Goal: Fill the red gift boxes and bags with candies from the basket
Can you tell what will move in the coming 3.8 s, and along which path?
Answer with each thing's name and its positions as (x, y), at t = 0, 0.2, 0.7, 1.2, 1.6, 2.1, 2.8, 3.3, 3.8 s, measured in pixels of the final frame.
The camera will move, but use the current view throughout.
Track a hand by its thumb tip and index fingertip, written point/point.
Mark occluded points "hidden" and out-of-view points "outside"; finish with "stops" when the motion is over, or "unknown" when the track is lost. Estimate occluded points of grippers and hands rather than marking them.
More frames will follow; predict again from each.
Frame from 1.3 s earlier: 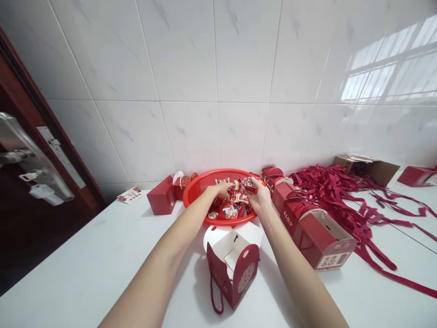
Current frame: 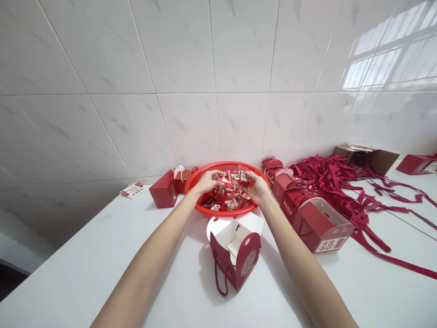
handful of wrapped candies: (242, 179) (243, 178) (242, 174) (246, 174) (247, 175) (244, 176) (240, 211) (235, 256) hidden
left hand: (222, 184)/(225, 176) (218, 186)/(225, 178) (231, 195)/(235, 192) (230, 201)/(222, 201) (228, 198)/(231, 196) (222, 186)/(226, 185) (224, 188)/(230, 189) (223, 201)/(226, 199) (221, 246)/(229, 230)
right hand: (243, 171)/(246, 171) (243, 172)/(248, 172) (246, 170)/(246, 169) (248, 170)/(252, 170) (248, 170)/(251, 170) (247, 170)/(249, 170) (229, 216)/(221, 214) (251, 213)/(253, 210) (254, 238)/(250, 233)

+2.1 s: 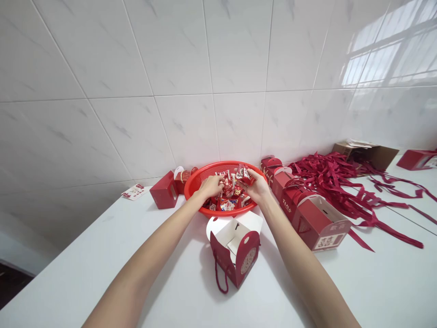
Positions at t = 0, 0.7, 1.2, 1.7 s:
handful of wrapped candies: (243, 175) (239, 210) (234, 254) hidden
left hand: (221, 185)/(225, 185) (223, 188)/(229, 189) (221, 200)/(225, 198) (220, 245)/(228, 228)
right hand: (245, 169)/(248, 169) (227, 215)/(219, 212) (249, 211)/(251, 208) (252, 236)/(249, 231)

